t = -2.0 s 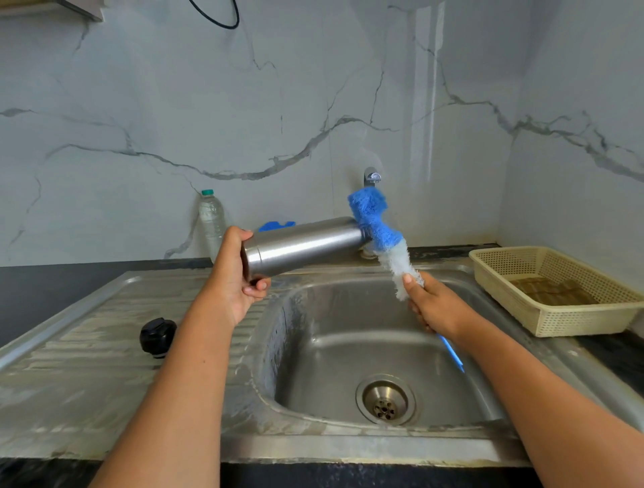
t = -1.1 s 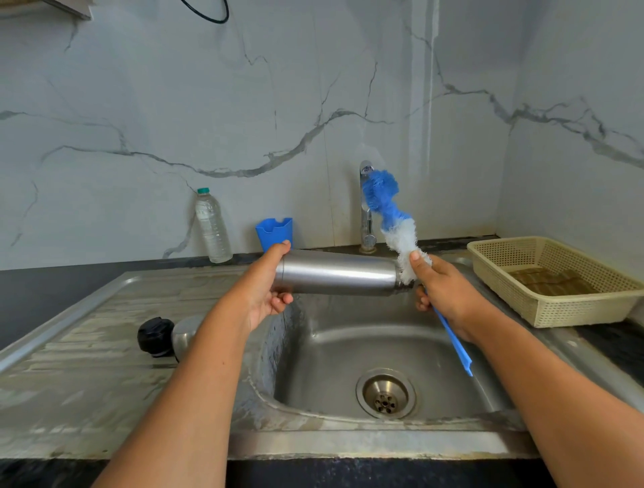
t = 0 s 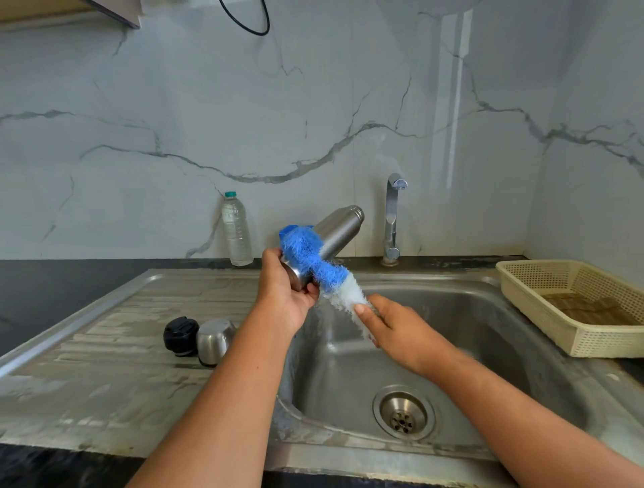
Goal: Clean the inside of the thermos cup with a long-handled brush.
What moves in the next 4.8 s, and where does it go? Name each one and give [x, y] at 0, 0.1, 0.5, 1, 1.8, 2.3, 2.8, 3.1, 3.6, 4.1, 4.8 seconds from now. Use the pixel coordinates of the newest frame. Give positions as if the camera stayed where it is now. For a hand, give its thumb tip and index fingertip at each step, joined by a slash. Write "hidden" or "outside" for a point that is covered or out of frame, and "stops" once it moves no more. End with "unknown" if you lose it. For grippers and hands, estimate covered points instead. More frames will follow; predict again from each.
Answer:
stainless steel thermos: [327, 239] [325, 238] [327, 248] [332, 241] [335, 239] [330, 247] [335, 251] [335, 252] [326, 250] [327, 244] [340, 253]
blue and white long-handled brush: [358, 309] [361, 314] [371, 307] [366, 310] [360, 314] [376, 298] [389, 294] [398, 292] [400, 293] [416, 291] [431, 286]
right hand: [356, 304]/[359, 322] [362, 309]/[366, 328] [372, 304]/[376, 320] [365, 309]/[374, 327] [362, 313]/[369, 329] [375, 299]/[380, 315] [387, 293]/[388, 308] [395, 291]/[393, 305] [400, 292]/[398, 305] [413, 288]/[411, 300] [429, 281]/[428, 298]

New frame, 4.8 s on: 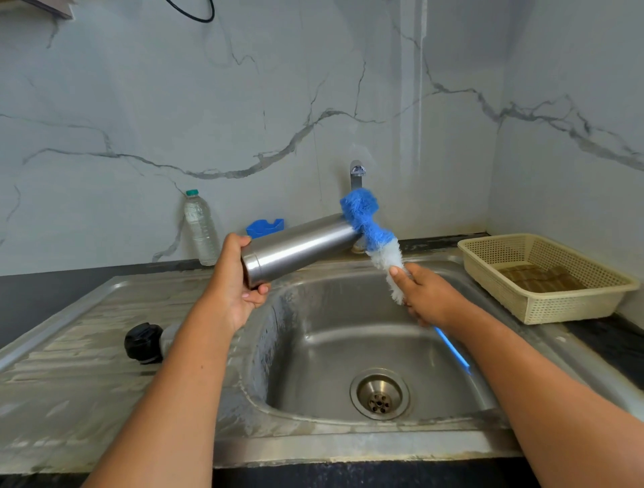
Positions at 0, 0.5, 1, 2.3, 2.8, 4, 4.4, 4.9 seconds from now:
stainless steel thermos: [303, 244] [296, 245] [288, 248] [308, 253] [301, 241] [298, 242] [302, 243] [293, 243]
blue and white long-handled brush: [393, 270] [401, 276] [405, 265] [345, 297] [325, 301] [374, 283] [383, 278] [394, 281]
left hand: [251, 241]/[266, 254] [246, 246]/[263, 256] [240, 250]/[256, 262] [259, 249]/[274, 260] [248, 253]/[268, 258] [243, 238]/[255, 245] [250, 235]/[261, 241] [236, 236]/[251, 244]
right hand: [391, 265]/[392, 282] [397, 271]/[398, 289] [404, 261]/[402, 276] [339, 291]/[335, 292] [320, 301]/[326, 311] [370, 283]/[374, 299] [378, 276]/[381, 293] [390, 278]/[392, 296]

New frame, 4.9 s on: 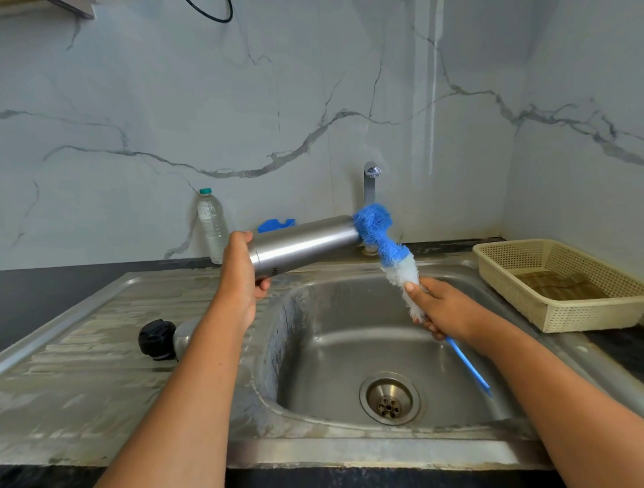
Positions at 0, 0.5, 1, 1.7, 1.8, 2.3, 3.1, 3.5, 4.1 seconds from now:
stainless steel thermos: [307, 244] [289, 230] [280, 235] [258, 243] [259, 244] [243, 247] [225, 230] [208, 251] [255, 227]
blue and white long-handled brush: [409, 285] [400, 292] [388, 281] [360, 287] [358, 286] [346, 292] [359, 281] [351, 300] [373, 285]
left hand: [251, 236]/[265, 244] [240, 242]/[257, 251] [270, 227]/[287, 239] [294, 224]/[304, 233] [295, 224]/[306, 233] [278, 222]/[291, 228] [294, 231]/[271, 228] [255, 219]/[263, 226] [294, 232]/[296, 230]
right hand: [404, 281]/[406, 299] [397, 286]/[399, 301] [385, 275]/[382, 285] [357, 276]/[354, 300] [354, 278]/[351, 300] [344, 279]/[342, 304] [357, 274]/[370, 304] [347, 296]/[356, 318] [371, 269]/[365, 298]

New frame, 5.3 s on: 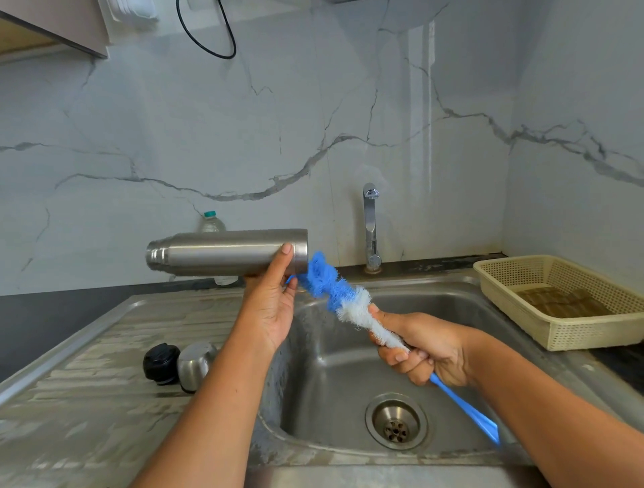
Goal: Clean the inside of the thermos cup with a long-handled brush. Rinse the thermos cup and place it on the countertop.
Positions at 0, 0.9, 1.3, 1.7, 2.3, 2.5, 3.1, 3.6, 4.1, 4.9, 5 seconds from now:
stainless steel thermos: [229, 253] [256, 244] [245, 244] [246, 250] [240, 259] [244, 263] [250, 263] [250, 261] [312, 276] [366, 304] [373, 304]
blue and white long-handled brush: [374, 326] [389, 301] [380, 303] [370, 295] [298, 205] [287, 196] [290, 217] [287, 217] [288, 211] stops
left hand: [293, 248]/[281, 244] [307, 273]/[274, 261] [293, 271]/[261, 264] [290, 274]/[258, 268] [284, 278]/[251, 276] [285, 279]/[256, 277] [290, 278]/[258, 275] [288, 278]/[260, 273] [341, 294]/[320, 291] [376, 321]/[355, 296] [377, 317]/[348, 287]
right hand: [369, 309]/[380, 339] [391, 311]/[381, 304] [382, 318]/[377, 297] [381, 306]/[376, 291] [312, 200]/[306, 205] [301, 186]/[296, 196] [298, 205]/[296, 212] [303, 219]/[288, 212] [360, 261]/[373, 244] [371, 266]/[377, 282] [382, 271]/[390, 285]

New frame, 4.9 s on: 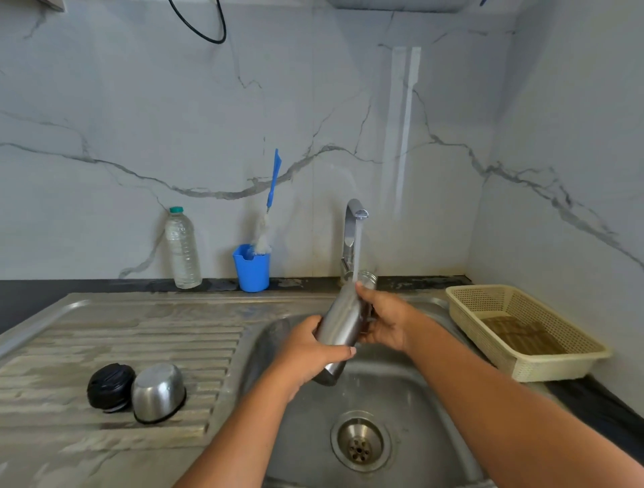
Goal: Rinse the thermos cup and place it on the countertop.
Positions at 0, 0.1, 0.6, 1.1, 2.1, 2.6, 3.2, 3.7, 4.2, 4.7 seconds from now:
stainless steel thermos: [344, 325] [351, 326] [358, 312] [363, 310] [360, 314] [358, 301] [361, 312] [343, 335] [343, 329] [343, 329]
left hand: [357, 347]/[334, 317] [358, 343]/[328, 307] [353, 292]/[322, 288] [378, 263]/[358, 264] [377, 285]/[355, 266] [367, 271]/[333, 255] [349, 309]/[318, 303] [346, 388]/[340, 360] [345, 381]/[334, 335] [346, 380]/[334, 336]
right hand: [352, 286]/[354, 301] [363, 292]/[368, 305] [388, 310]/[389, 326] [352, 328]/[366, 328] [346, 339]/[358, 320] [354, 328]/[368, 321] [382, 311]/[404, 309] [348, 318]/[366, 290] stops

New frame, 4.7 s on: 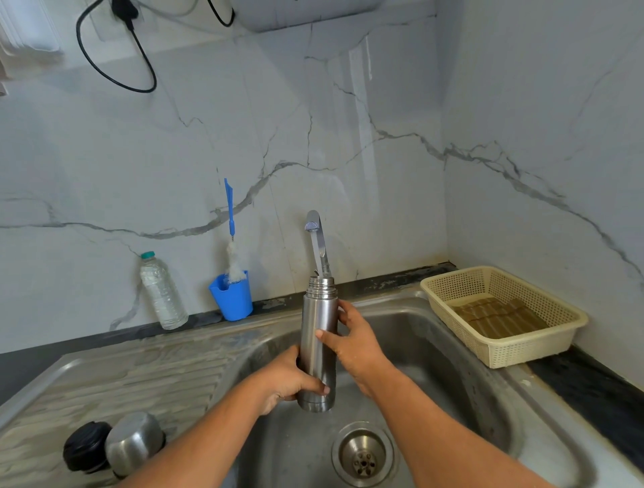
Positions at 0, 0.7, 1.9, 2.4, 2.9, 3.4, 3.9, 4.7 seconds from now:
stainless steel thermos: [319, 343] [326, 321] [336, 341] [337, 331] [311, 341] [258, 334] outside outside
chrome faucet handle: [329, 289] [329, 289] [322, 276] [320, 270] [325, 285] stops
left hand: [329, 395]/[317, 351] [307, 341]/[299, 306] [323, 275]/[329, 272] [326, 262]/[333, 269] [319, 328]/[300, 304] [281, 333]/[243, 288] outside outside
right hand: [319, 332]/[337, 296] [322, 339]/[350, 294] [320, 344]/[340, 323] [322, 343]/[346, 314] [300, 358]/[317, 313] [244, 378]/[269, 309] [69, 450]/[113, 396] outside

